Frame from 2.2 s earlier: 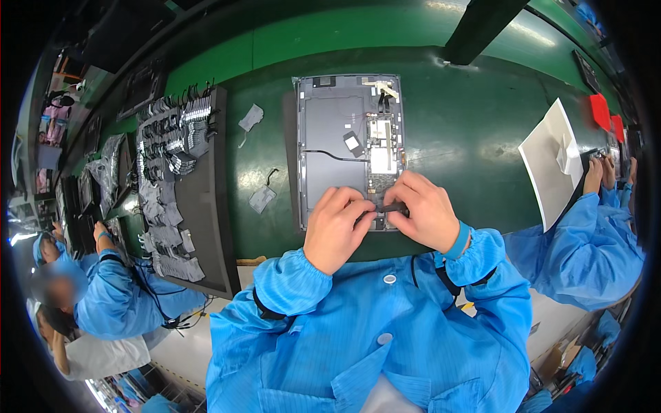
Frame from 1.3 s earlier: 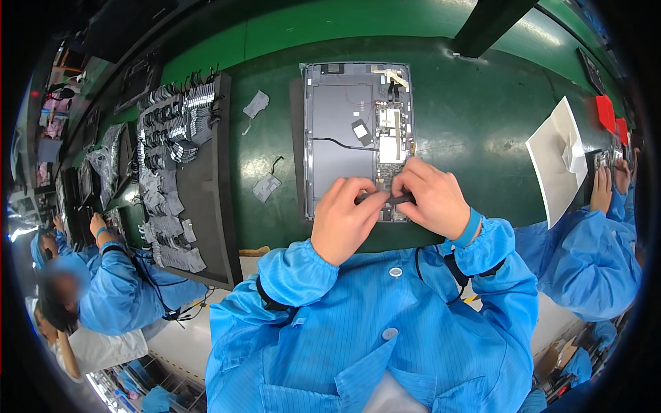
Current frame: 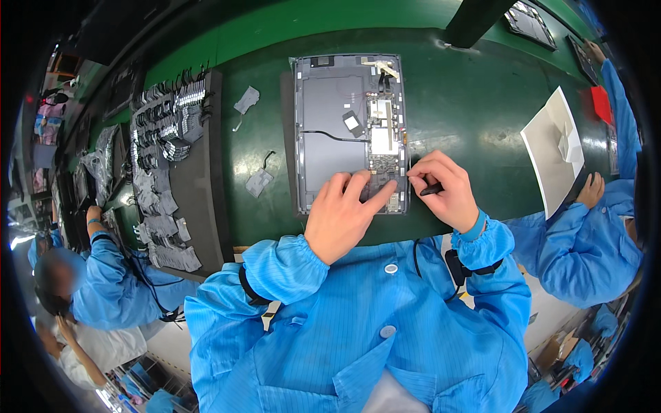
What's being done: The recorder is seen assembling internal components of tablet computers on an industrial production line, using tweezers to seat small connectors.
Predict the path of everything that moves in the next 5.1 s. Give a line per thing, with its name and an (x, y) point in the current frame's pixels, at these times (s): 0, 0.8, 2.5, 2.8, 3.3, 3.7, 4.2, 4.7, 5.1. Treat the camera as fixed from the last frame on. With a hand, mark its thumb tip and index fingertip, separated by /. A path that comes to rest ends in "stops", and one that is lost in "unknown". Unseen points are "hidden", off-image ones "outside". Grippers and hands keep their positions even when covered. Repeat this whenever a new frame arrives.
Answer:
black tweezers: (431, 189) (417, 177) (425, 177) (429, 177) (439, 118) (414, 95) (448, 94) (436, 105) (431, 103)
gray fabric-covered component with black cable: (258, 182) (258, 182) (258, 182) (258, 182) (238, 156) (353, 67) (385, 61) (383, 66) (382, 69)
left hand: (360, 208)/(391, 183) (370, 220)/(381, 190) (371, 219)/(381, 191) (276, 191)/(269, 178) (253, 156)/(251, 141) (355, 79)/(349, 63) (390, 75)/(388, 59) (380, 113)/(382, 102) (382, 112)/(383, 106)
right hand: (414, 180)/(414, 173) (422, 185)/(418, 171) (418, 186)/(406, 177) (425, 182)/(416, 171) (426, 117)/(426, 102) (395, 104)/(405, 100) (437, 92)/(427, 100) (426, 102)/(423, 100) (420, 98)/(416, 98)

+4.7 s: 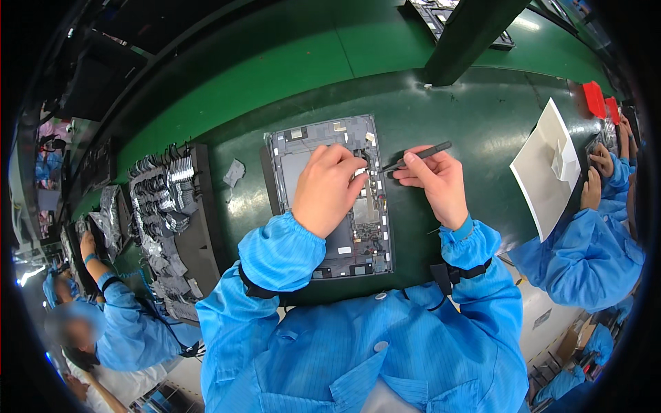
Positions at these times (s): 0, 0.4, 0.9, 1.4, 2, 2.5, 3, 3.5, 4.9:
right hand: (407, 157)/(405, 152) (401, 154)/(398, 150) (401, 154)/(397, 151) (400, 157)/(400, 152) (396, 156)/(399, 152) stops

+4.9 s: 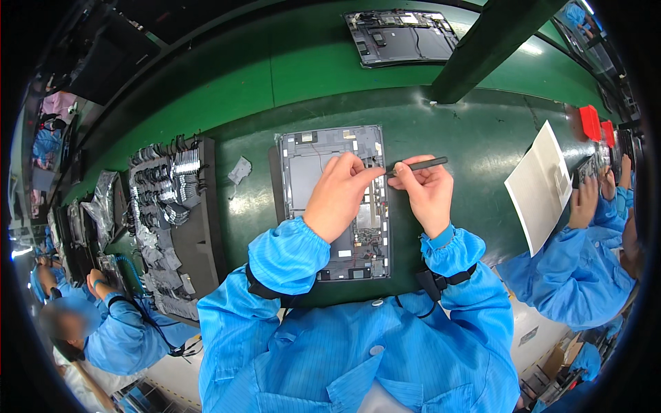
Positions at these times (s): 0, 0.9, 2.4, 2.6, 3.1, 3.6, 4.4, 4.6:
open gray tablet chassis on foam pad: (334, 203) (334, 203) (334, 203) (334, 203) (318, 197) (184, 79) (159, 110) (159, 110)
open gray tablet chassis on foam pad: (402, 37) (402, 37) (402, 37) (402, 37) (402, 37) (402, 37) (341, 34) (325, 43)
black tweezers: (415, 166) (417, 169) (400, 177) (402, 176) (392, 185) (421, 195) (427, 196) (443, 197)
gray fabric-covered component with black cable: (367, 142) (367, 142) (367, 140) (365, 144) (361, 125) hidden hidden hidden
left hand: (365, 185)/(377, 171) (364, 186)/(379, 171) (357, 184)/(377, 169) (337, 183)/(347, 168) (285, 181)/(276, 169) (184, 100)/(177, 97) (283, 32)/(275, 42) (258, 36)/(260, 45)
right hand: (398, 166)/(402, 162) (400, 167)/(403, 164) (402, 188)/(386, 173) (407, 185)/(397, 171) (372, 193)/(373, 172) (407, 198)/(402, 191) (415, 193)/(412, 192) (425, 194)/(420, 194)

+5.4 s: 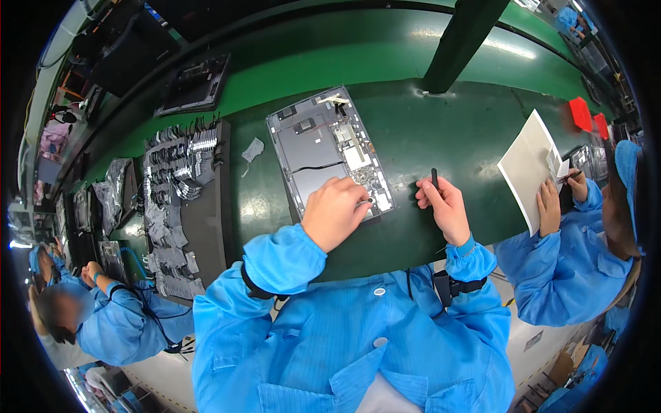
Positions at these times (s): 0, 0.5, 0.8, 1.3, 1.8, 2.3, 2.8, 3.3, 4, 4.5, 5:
black tweezers: (435, 181) (435, 179) (427, 182) (405, 191) (404, 191) (404, 189) (403, 190) (404, 190) (390, 188) stops
left hand: (367, 203)/(363, 198) (371, 201)/(365, 198) (368, 204)/(367, 199) (366, 205)/(366, 197) (360, 205)/(362, 199) (355, 204)/(363, 194) (361, 195)/(367, 186) (368, 198)/(368, 191) (361, 188)/(363, 181) (371, 184)/(365, 185) (366, 195)/(363, 189)
right hand: (426, 182)/(418, 184) (426, 180)/(418, 183) (416, 182)/(409, 183) (395, 190)/(394, 184) (396, 190)/(392, 184) (394, 187)/(395, 184) (393, 188)/(394, 183) (394, 189)/(395, 184) (375, 192)/(374, 185) (378, 191)/(376, 184) (379, 197)/(374, 186)

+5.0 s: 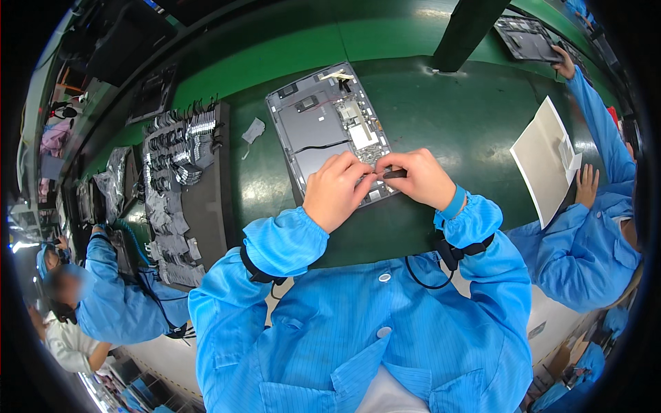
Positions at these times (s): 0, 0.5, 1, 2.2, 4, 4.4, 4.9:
black tweezers: (393, 173) (391, 178) (390, 179) (422, 171) hidden hidden hidden
left hand: (370, 177)/(367, 171) (360, 193)/(371, 174) (358, 201)/(375, 179) (358, 190)/(381, 167) (369, 204)/(367, 177) (369, 202)/(366, 175) (282, 149)/(282, 144)
right hand: (384, 180)/(379, 169) (390, 181)/(381, 167) (392, 180)/(383, 170) (408, 170)/(408, 164) (396, 175)/(391, 169) (399, 172)/(389, 169) (408, 163)/(400, 163)

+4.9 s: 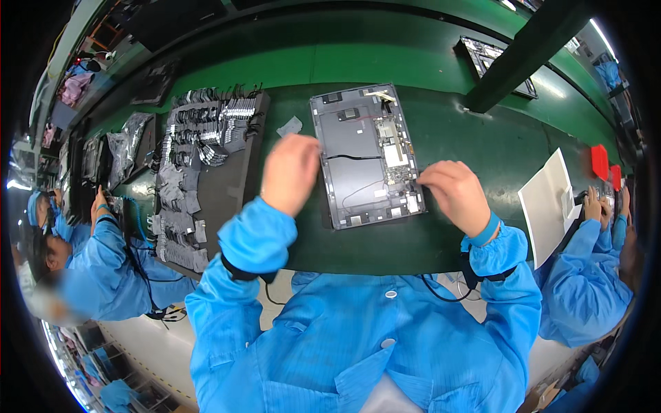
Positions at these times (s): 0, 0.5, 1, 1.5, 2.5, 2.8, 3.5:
black tweezers: hidden (460, 179) (418, 204) (450, 138) (426, 130) stops
gray fabric-covered component with black cable: (290, 127) (281, 110) (365, 104) (363, 92) (381, 102) stops
left hand: (314, 150)/(315, 145) (283, 117)/(276, 110) (370, 110)/(364, 98) (353, 112)/(352, 105) (390, 138)/(386, 129) (389, 138)/(387, 131) (379, 140)/(379, 134)
right hand: (431, 185)/(424, 183) (451, 176)/(453, 168) (403, 203)/(402, 209) (454, 116)/(436, 137) (417, 125)/(411, 126) stops

